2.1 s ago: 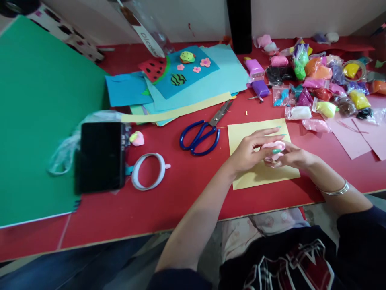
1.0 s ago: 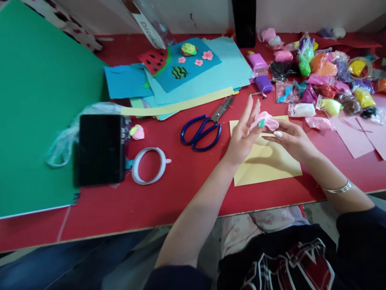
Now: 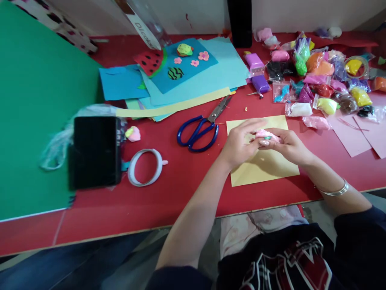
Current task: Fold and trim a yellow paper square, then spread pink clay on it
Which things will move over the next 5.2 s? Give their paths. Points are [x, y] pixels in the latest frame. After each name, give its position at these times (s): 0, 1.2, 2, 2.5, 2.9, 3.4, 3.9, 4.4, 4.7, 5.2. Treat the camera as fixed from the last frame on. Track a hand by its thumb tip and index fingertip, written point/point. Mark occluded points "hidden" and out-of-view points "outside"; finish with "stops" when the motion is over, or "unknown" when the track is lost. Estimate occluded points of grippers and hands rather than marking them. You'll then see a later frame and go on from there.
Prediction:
pink clay lump: [267, 135] [256, 122] [259, 117] [262, 131] [264, 130] [264, 141] [269, 140] [234, 107] [269, 136] [271, 131]
left hand: [269, 138]/[269, 124] [249, 117]/[247, 115] [251, 123]/[246, 107] [252, 130]/[249, 127] [268, 133]/[265, 122] [278, 141]/[275, 144] [274, 145]/[280, 122] [232, 109]/[234, 106] [276, 140]/[275, 129] [270, 139]/[263, 110]
right hand: [261, 143]/[255, 136] [273, 129]/[267, 136] [283, 118]/[270, 128] [273, 128]/[270, 138] [269, 136]/[259, 138] [257, 151]/[256, 161] [260, 151]/[257, 144] [287, 115]/[279, 131] [266, 140]/[255, 142] [281, 115]/[262, 139]

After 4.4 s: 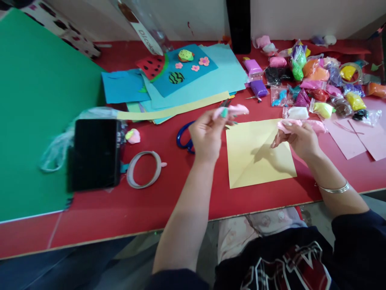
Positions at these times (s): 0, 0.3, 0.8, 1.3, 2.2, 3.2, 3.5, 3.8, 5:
pink clay lump: [233, 111] [267, 139] [268, 134] [257, 124] [250, 120] [259, 131] [263, 136] [262, 136] [262, 132]
left hand: [231, 113]/[232, 110] [273, 143]/[272, 133] [267, 142]/[261, 114] [243, 121]/[240, 119] [237, 115]/[230, 118] [260, 134]/[256, 131] [262, 142]/[259, 128] [259, 140]/[256, 136] [257, 138]/[258, 133]
right hand: [284, 119]/[276, 134] [263, 143]/[253, 145] [277, 119]/[260, 142] [276, 121]/[278, 134] [271, 130]/[261, 132] [264, 131]/[255, 136] [265, 141]/[262, 135] [262, 144]/[262, 138] [265, 132]/[264, 130]

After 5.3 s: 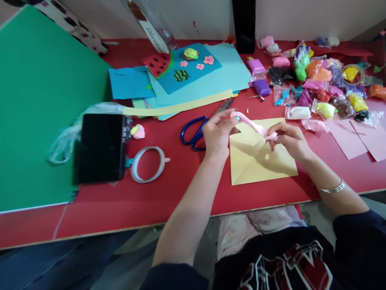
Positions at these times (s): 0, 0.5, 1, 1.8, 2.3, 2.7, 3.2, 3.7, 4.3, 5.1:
pink clay lump: [253, 126] [263, 131] [235, 135] [250, 139] [243, 134] [247, 137] [212, 121] [233, 136] [247, 141] [249, 142]
plastic bag of white clay: [299, 113] [299, 113] [299, 115] [271, 135] [269, 133] [271, 135] [283, 123] [271, 133] [270, 139] [272, 137]
left hand: [239, 116]/[235, 114] [266, 137]/[261, 123] [238, 126]/[235, 120] [272, 140]/[267, 137] [262, 134]/[254, 135] [263, 137]/[262, 132] [229, 117]/[231, 115] [247, 135]/[253, 139] [256, 142]/[260, 135] [259, 143]/[262, 134]
right hand: [269, 137]/[268, 136] [268, 142]/[263, 132] [296, 121]/[298, 105] [270, 136]/[262, 131] [268, 137]/[266, 125] [270, 137]/[265, 133] [279, 130]/[280, 128] [274, 139]/[266, 129] [273, 141]/[265, 134] [273, 140]/[266, 133]

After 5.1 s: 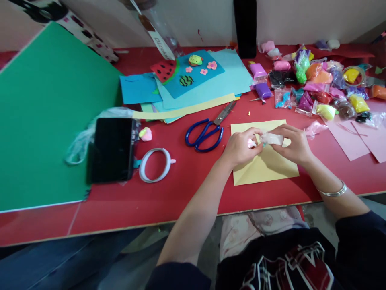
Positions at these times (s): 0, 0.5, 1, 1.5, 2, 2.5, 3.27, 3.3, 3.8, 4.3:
pink clay lump: [251, 143] [235, 136] [247, 137] [248, 147] [244, 138] [247, 140] [249, 124] [250, 122] [274, 128] [267, 138]
plastic bag of white clay: [273, 139] [282, 125] [276, 131] [283, 124] [277, 127] [271, 139] [311, 110] [296, 116] stops
left hand: [261, 145]/[263, 136] [247, 139]/[246, 139] [260, 137]/[261, 129] [257, 135]/[256, 140] [267, 135]/[264, 129] [259, 137]/[261, 141] [250, 134]/[247, 113] [252, 134]/[247, 112] [276, 147]/[276, 120] [274, 143]/[273, 130]
right hand: [274, 142]/[267, 135] [284, 131]/[281, 124] [278, 136]/[272, 129] [285, 127]/[281, 120] [271, 139]/[272, 124] [266, 148]/[266, 137] [291, 117]/[305, 94] [287, 119]/[305, 92] [267, 133]/[264, 129] [265, 148]/[273, 129]

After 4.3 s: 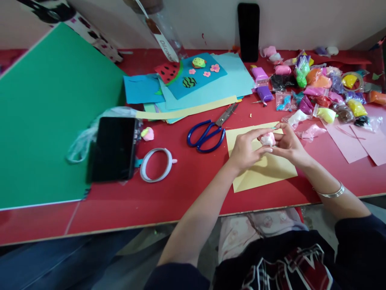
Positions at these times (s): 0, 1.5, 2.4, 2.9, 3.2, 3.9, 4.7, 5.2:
pink clay lump: [268, 139] [268, 140] [268, 142] [270, 126] [271, 139] [271, 140] [270, 140] [258, 120]
left hand: [275, 145]/[275, 131] [275, 146]/[272, 130] [280, 148]/[276, 137] [258, 130]/[252, 112] [280, 146]/[276, 139] [275, 144]/[273, 130] [278, 146]/[274, 134] [244, 119]/[237, 110]
right hand: [267, 149]/[274, 131] [265, 153]/[258, 140] [262, 162]/[255, 149] [284, 128]/[275, 133] [264, 152]/[267, 149] [265, 152]/[258, 146] [266, 142]/[262, 148] [282, 127]/[276, 131]

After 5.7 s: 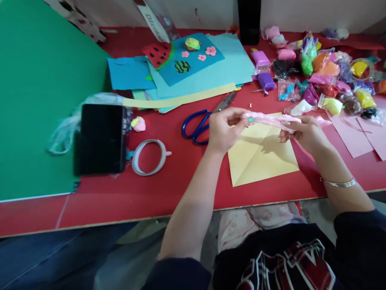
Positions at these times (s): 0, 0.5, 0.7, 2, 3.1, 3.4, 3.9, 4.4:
pink clay lump: [270, 119] [271, 132] [267, 113] [266, 112] [269, 125] [259, 109] [269, 119] [268, 125]
left hand: [254, 116]/[249, 114] [276, 133]/[274, 127] [244, 109]/[239, 105] [241, 107]/[239, 109] [279, 133]/[274, 122] [238, 108]/[236, 105] [253, 121]/[249, 115] [264, 132]/[263, 124]
right hand: [281, 123]/[281, 130] [272, 130]/[263, 135] [286, 114]/[282, 122] [286, 117]/[286, 121] [270, 131]/[263, 128] [288, 115]/[281, 117] [283, 116]/[280, 124] [271, 122]/[268, 132]

